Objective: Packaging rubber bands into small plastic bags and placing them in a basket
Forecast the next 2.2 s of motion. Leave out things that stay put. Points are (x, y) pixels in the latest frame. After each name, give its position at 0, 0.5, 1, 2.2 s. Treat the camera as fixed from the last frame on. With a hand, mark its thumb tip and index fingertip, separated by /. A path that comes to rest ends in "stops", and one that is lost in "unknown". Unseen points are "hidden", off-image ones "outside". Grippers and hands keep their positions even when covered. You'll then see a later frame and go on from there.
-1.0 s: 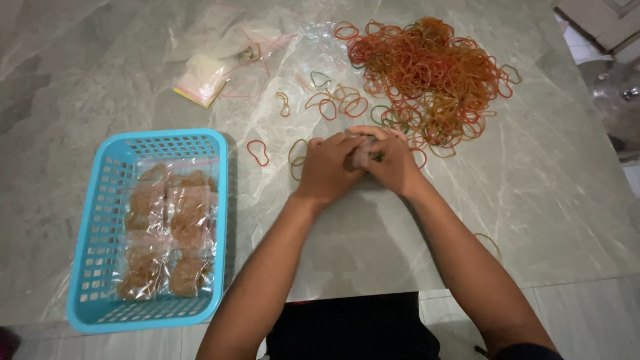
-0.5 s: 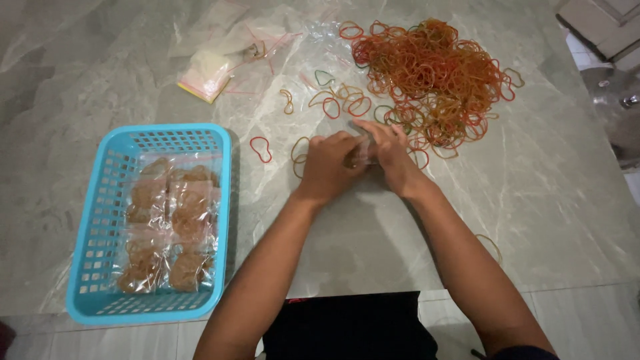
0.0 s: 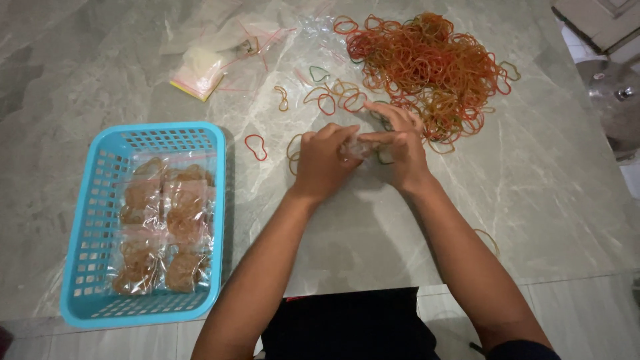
left hand: (364, 156)/(359, 128) (369, 158)/(363, 133) (371, 164)/(368, 133) (358, 148)/(348, 121)
right hand: (400, 140)/(356, 135) (363, 153)/(352, 156) (360, 153)/(361, 151) (357, 148)/(348, 139)

